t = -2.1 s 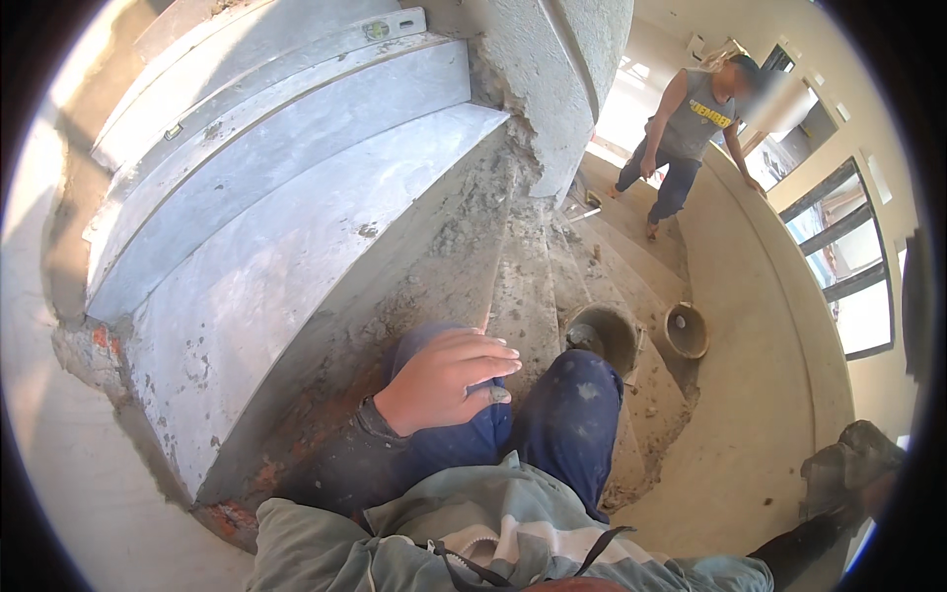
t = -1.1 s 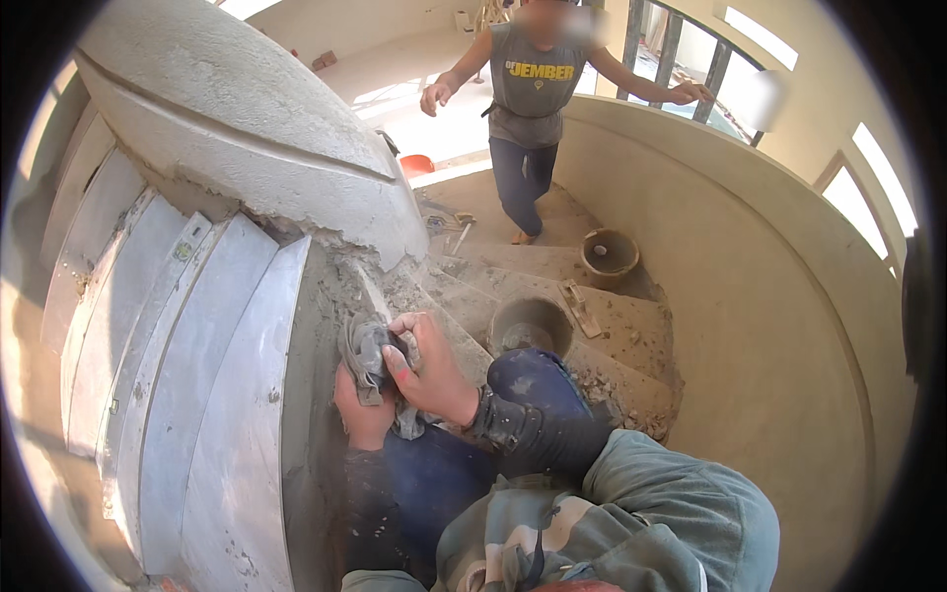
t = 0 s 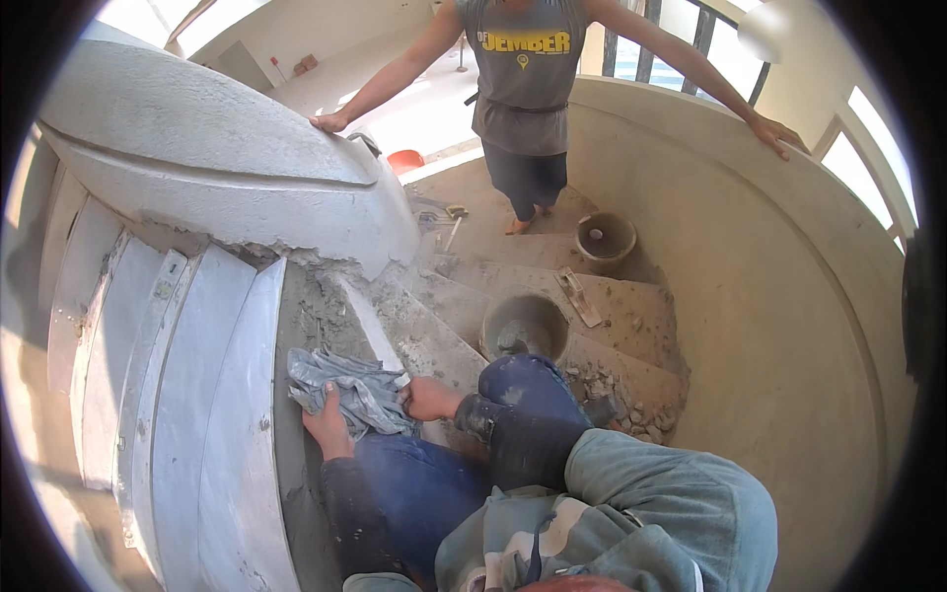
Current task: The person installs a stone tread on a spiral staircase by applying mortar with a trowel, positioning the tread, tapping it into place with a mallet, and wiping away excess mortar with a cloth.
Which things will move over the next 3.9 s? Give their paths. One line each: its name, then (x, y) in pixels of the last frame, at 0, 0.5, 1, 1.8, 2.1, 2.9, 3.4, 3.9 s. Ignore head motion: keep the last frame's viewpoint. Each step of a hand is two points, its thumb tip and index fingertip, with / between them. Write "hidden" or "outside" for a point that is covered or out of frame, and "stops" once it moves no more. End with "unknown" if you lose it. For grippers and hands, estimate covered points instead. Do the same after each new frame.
gray cloth rag: (349, 389) (358, 386) (359, 392) (360, 397) (335, 387) (339, 362) (342, 373) (363, 403)
left hand: (328, 386)/(311, 380) (336, 380)/(324, 374) (334, 382)/(323, 376) (329, 386)/(319, 379) (336, 380)/(325, 378) (344, 380)/(329, 381) (348, 368)/(342, 369) (325, 568)/(202, 492)
right hand: (410, 407)/(399, 405) (414, 403)/(409, 404) (412, 398)/(403, 389) (390, 375)/(389, 363) (351, 356)/(344, 320) (269, 461)/(228, 441) (351, 417)/(335, 395) (419, 423)/(428, 413)

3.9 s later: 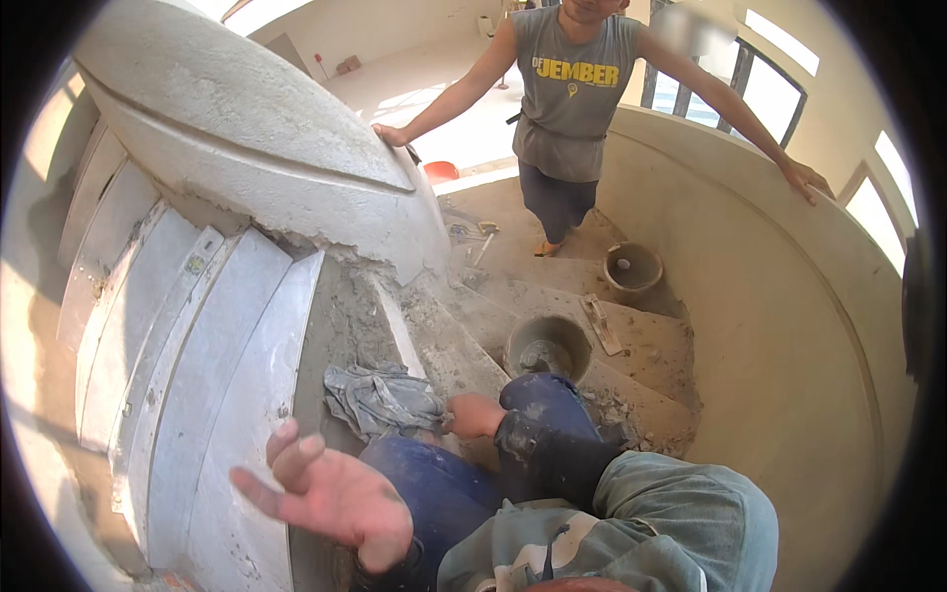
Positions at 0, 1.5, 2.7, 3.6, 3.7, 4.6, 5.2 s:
gray cloth rag: (385, 401) (379, 377) (234, 492) (257, 512) stops
left hand: (355, 554)/(225, 466) outside (222, 512)/(190, 503) (418, 507)/(382, 479) (416, 507)/(381, 480) (419, 506)/(383, 478) (314, 311)/(286, 299)
right hand: (440, 427)/(448, 418) (379, 392)/(377, 346) (393, 419)/(398, 393) (427, 421)/(430, 423) (429, 418)/(432, 421) (429, 417)/(435, 421) (421, 428)/(422, 428)

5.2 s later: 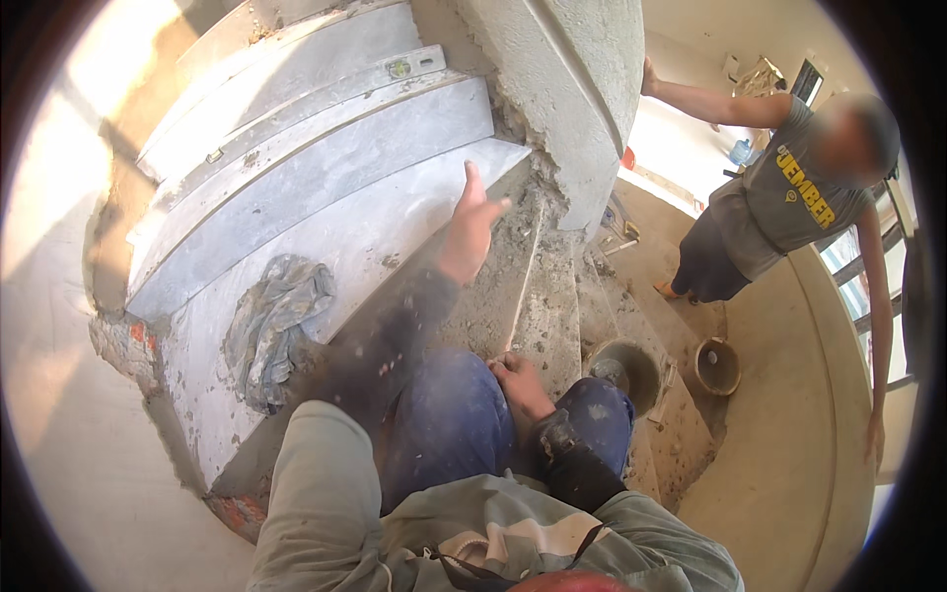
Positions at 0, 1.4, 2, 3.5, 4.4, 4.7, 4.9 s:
left hand: (502, 201)/(470, 167) (342, 397)/(333, 362) (413, 425)/(414, 396) stops
right hand: (490, 365)/(488, 365) (496, 371)/(497, 369) (492, 370)/(495, 370) (500, 351)/(502, 347) (570, 287)/(549, 290) (619, 288)/(605, 274) (543, 315)/(545, 301)

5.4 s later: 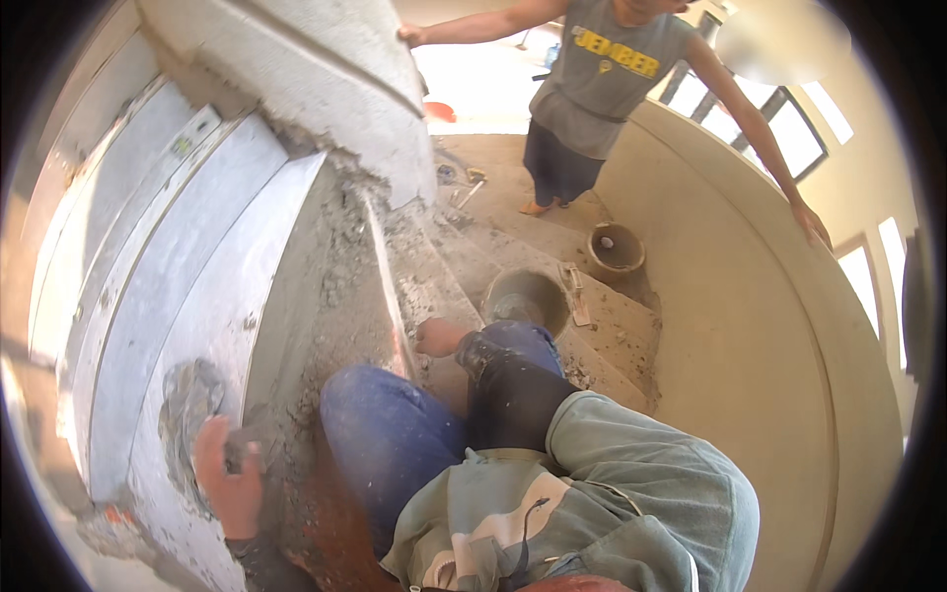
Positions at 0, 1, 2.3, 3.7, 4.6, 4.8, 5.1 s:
left hand: (249, 451)/(224, 420) (229, 428)/(188, 391) (302, 473)/(280, 456) (321, 513)/(294, 514) (308, 508)/(290, 511) (309, 503)/(299, 517) (309, 474)/(304, 481)
right hand: (416, 348)/(424, 343) (409, 343)/(407, 325) (423, 333)/(424, 323) (403, 348)/(402, 334) (409, 346)/(408, 333) (407, 345)/(406, 332) (413, 338)/(411, 327)

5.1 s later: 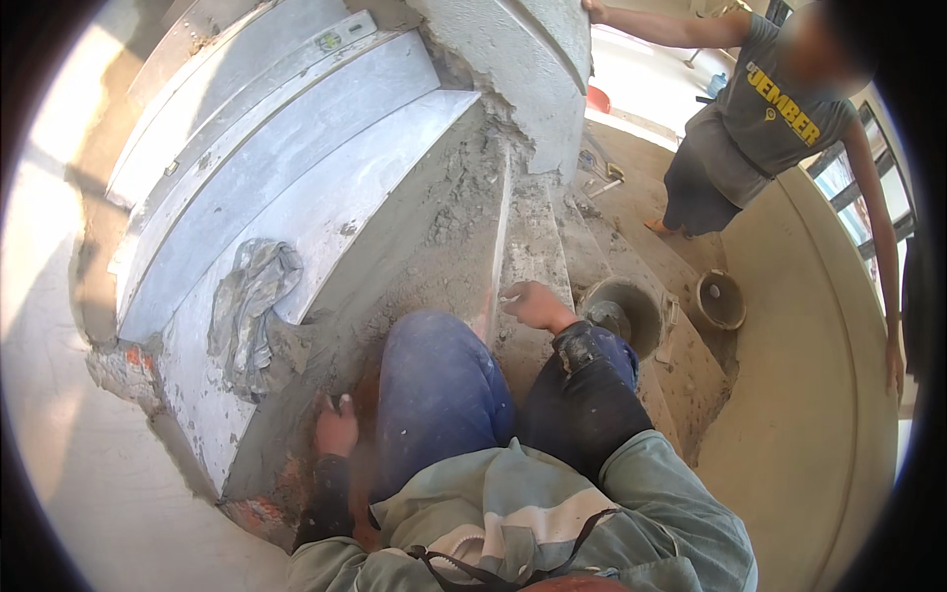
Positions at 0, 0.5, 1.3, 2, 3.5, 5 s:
gray cloth rag: (257, 317) (257, 317) (257, 317) (272, 312) (271, 310) (272, 298)
pointed trowel with wooden handle: hidden hidden hidden hidden (638, 390) (659, 364)
left hand: (345, 397)/(337, 400) (243, 368)/(197, 353) (210, 403)/(199, 408) (245, 311)/(231, 285) (239, 305)/(219, 286) (258, 309)/(232, 288)
right hand: (503, 308)/(505, 295) (511, 307)/(512, 298) (506, 313)/(509, 302) (503, 303)/(506, 297) (629, 429)/(624, 433) (643, 389)/(648, 388)

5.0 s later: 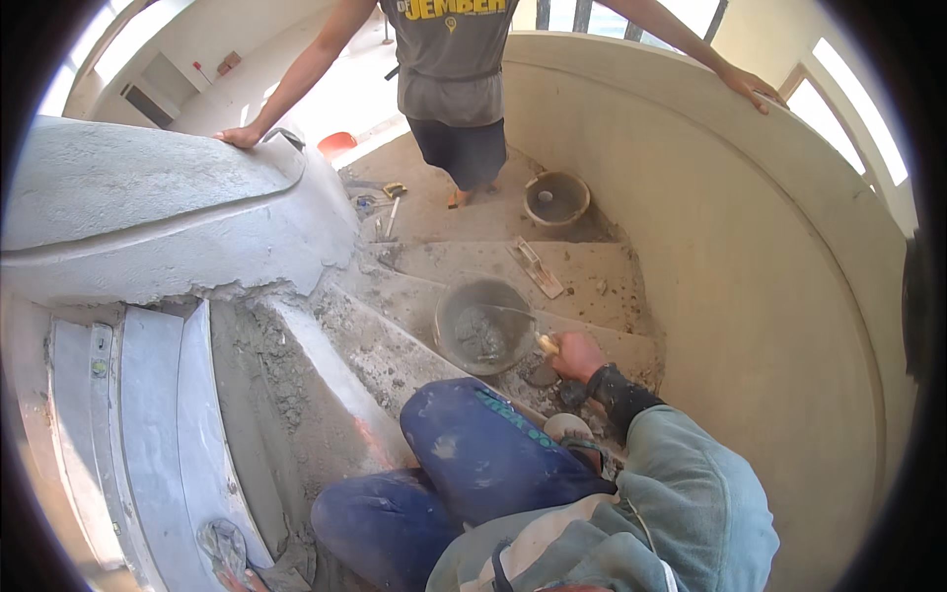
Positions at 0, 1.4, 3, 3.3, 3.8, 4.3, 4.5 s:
gray cloth rag: (244, 556) (226, 462) (235, 573) (260, 546) (262, 537) (263, 522) (254, 503)
pointed trowel with wooden handle: (536, 334) (598, 390) stops
left hand: (249, 565)/(223, 565) (210, 472)/(185, 456) outside/(192, 580) (248, 574)/(219, 560) (264, 558)/(221, 540) (243, 515)/(200, 500) (233, 489)/(191, 470)
right hand: (550, 355)/(555, 347) (561, 359)/(563, 345) (369, 449)/(369, 436) (367, 452)/(362, 437) stops

